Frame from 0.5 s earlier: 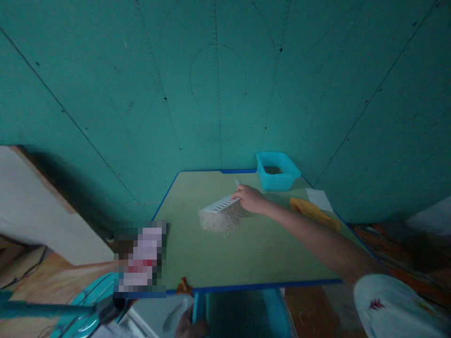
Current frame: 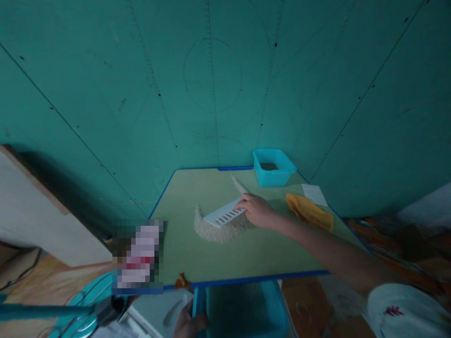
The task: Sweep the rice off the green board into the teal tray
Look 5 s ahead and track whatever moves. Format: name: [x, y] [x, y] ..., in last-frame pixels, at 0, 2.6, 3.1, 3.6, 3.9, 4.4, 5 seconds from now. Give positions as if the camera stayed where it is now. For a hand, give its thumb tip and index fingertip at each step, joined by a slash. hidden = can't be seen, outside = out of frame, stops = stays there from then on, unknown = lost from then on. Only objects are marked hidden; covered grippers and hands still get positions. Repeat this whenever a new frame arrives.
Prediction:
white slotted plastic scraper: [225, 214] [244, 211] [205, 198] [220, 230] [233, 204] [208, 248] [219, 240]
shallow teal tray: [240, 310] [240, 311] [237, 312] [233, 314] [233, 311] [227, 314] [225, 314]
pile of white rice: [221, 228] [235, 234] [232, 233] [234, 240] [233, 236] [244, 225] [255, 214]
right hand: [247, 209]/[234, 211] [269, 206]/[255, 209] [225, 193]/[214, 194] [242, 212]/[228, 220] [262, 199]/[246, 198] [227, 235]/[225, 233] [235, 232]/[234, 229]

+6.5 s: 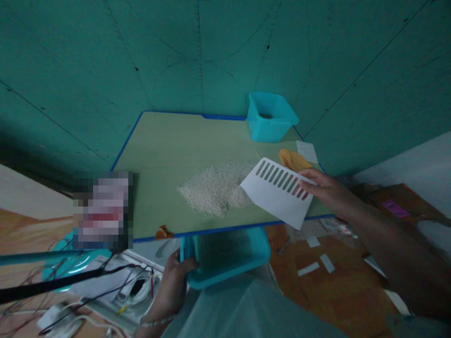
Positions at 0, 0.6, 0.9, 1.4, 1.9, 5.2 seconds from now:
white slotted plastic scraper: [278, 192] [273, 206] [301, 193] [280, 214] [272, 216] [218, 194]
shallow teal tray: [224, 255] [226, 254] [228, 255] [226, 254] [224, 255] [213, 256]
pile of white rice: [219, 188] [219, 190] [220, 191] [219, 189] [217, 191] [217, 178]
left hand: [200, 264]/[201, 250] [202, 261]/[202, 247] [203, 261]/[206, 246] [201, 261]/[203, 246] [197, 260]/[200, 246] [182, 265]/[181, 254]
right hand: [295, 181]/[294, 181] [296, 196]/[295, 195] [322, 183]/[325, 184] [301, 203]/[299, 204] [297, 202]/[290, 204] [241, 184]/[241, 187]

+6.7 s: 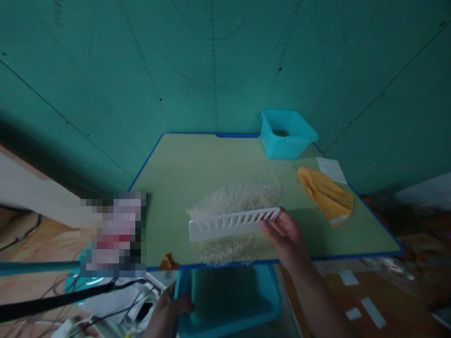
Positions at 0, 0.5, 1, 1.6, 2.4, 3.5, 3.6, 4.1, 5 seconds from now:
white slotted plastic scraper: [233, 224] [229, 225] [228, 226] [251, 220] [288, 216] [289, 245] [299, 235] [278, 242] [268, 226]
shallow teal tray: [228, 299] [227, 296] [226, 294] [222, 298] [227, 296] [240, 299] [240, 298] [230, 297] [222, 297]
pile of white rice: [231, 205] [229, 207] [229, 205] [231, 201] [224, 217] [231, 214] [231, 213] [227, 215] [220, 213]
right hand: [260, 222]/[258, 220] [264, 222]/[263, 218] [262, 223]/[260, 217] [280, 218]/[280, 212] [312, 217]/[316, 204] [321, 241]/[318, 227] [327, 236]/[326, 222] [306, 235]/[304, 222] [293, 223]/[292, 214]

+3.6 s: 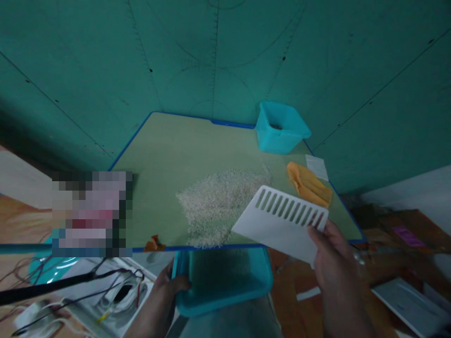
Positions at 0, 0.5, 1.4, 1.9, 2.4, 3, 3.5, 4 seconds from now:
white slotted plastic scraper: [282, 223] [263, 229] [255, 214] [235, 217] [217, 208] [222, 215] [235, 209] [232, 220]
shallow teal tray: [223, 278] [213, 277] [205, 277] [200, 277] [201, 277] [201, 277] [201, 277] [207, 274]
pile of white rice: [220, 201] [215, 202] [209, 200] [215, 187] [222, 178] [221, 182] [201, 196] [218, 188]
left hand: [193, 282]/[199, 257] [183, 281]/[185, 266] [175, 283]/[176, 266] [170, 283]/[169, 269] [168, 285]/[169, 269] [169, 285]/[168, 271] [170, 286]/[172, 268] [174, 282]/[179, 263]
right hand: [306, 224]/[307, 212] [289, 223]/[288, 212] [278, 212]/[278, 204] [259, 211]/[259, 205] [242, 203]/[243, 200] [247, 207]/[246, 201] [258, 204]/[260, 196] [257, 215]/[258, 207]

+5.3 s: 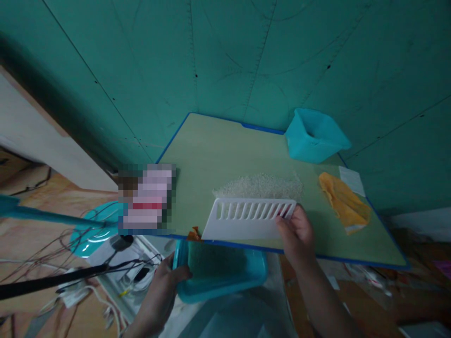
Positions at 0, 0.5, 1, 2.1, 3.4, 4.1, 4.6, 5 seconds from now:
white slotted plastic scraper: [247, 219] [297, 202] [312, 203] [337, 226] [301, 245] [306, 224] [289, 242] [298, 218]
shallow teal tray: [220, 269] [232, 271] [248, 274] [249, 270] [245, 273] [236, 268] [235, 271] [233, 269]
pile of white rice: [252, 189] [238, 197] [245, 197] [249, 200] [245, 200] [241, 199] [245, 197] [240, 198]
left hand: [192, 274]/[196, 258] [204, 273]/[210, 258] [220, 271]/[228, 252] [224, 270]/[225, 255] [222, 266]/[224, 254] [213, 266]/[211, 254] [212, 266]/[210, 255] [209, 268]/[206, 257]
right hand: [275, 215]/[276, 212] [321, 212]/[325, 206] [337, 211]/[336, 205] [364, 237]/[365, 228] [335, 251]/[328, 245] [333, 231]/[332, 227] [324, 246]/[318, 237] [325, 222]/[325, 218]

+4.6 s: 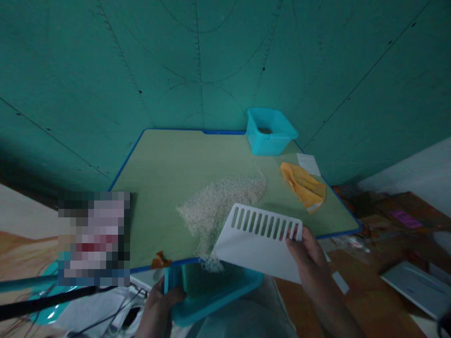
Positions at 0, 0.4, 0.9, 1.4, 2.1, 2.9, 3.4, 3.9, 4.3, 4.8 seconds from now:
white slotted plastic scraper: [259, 241] [265, 216] [242, 232] [255, 205] [222, 217] [239, 184] [229, 205] [254, 203] [272, 216] [265, 232]
shallow teal tray: [214, 288] [211, 287] [207, 289] [207, 287] [201, 288] [204, 288] [207, 288] [212, 286] stops
pile of white rice: [215, 207] [210, 208] [212, 202] [203, 209] [211, 200] [207, 214] [204, 231] [204, 221] [211, 218] [210, 215]
left hand: [187, 292]/[185, 279] [185, 295]/[181, 283] [180, 295]/[179, 282] [178, 299]/[177, 284] [174, 297]/[172, 277] [175, 299]/[174, 280] [177, 299]/[179, 278] [182, 296]/[182, 283] [184, 293]/[185, 278] [184, 290]/[184, 276]
right hand: [288, 237]/[284, 229] [286, 214]/[287, 209] [266, 225]/[266, 223] [277, 205]/[279, 197] [245, 210]/[246, 206] [261, 186]/[264, 178] [251, 203]/[253, 198] [275, 204]/[277, 197] [292, 212]/[292, 204] [289, 224]/[285, 215]

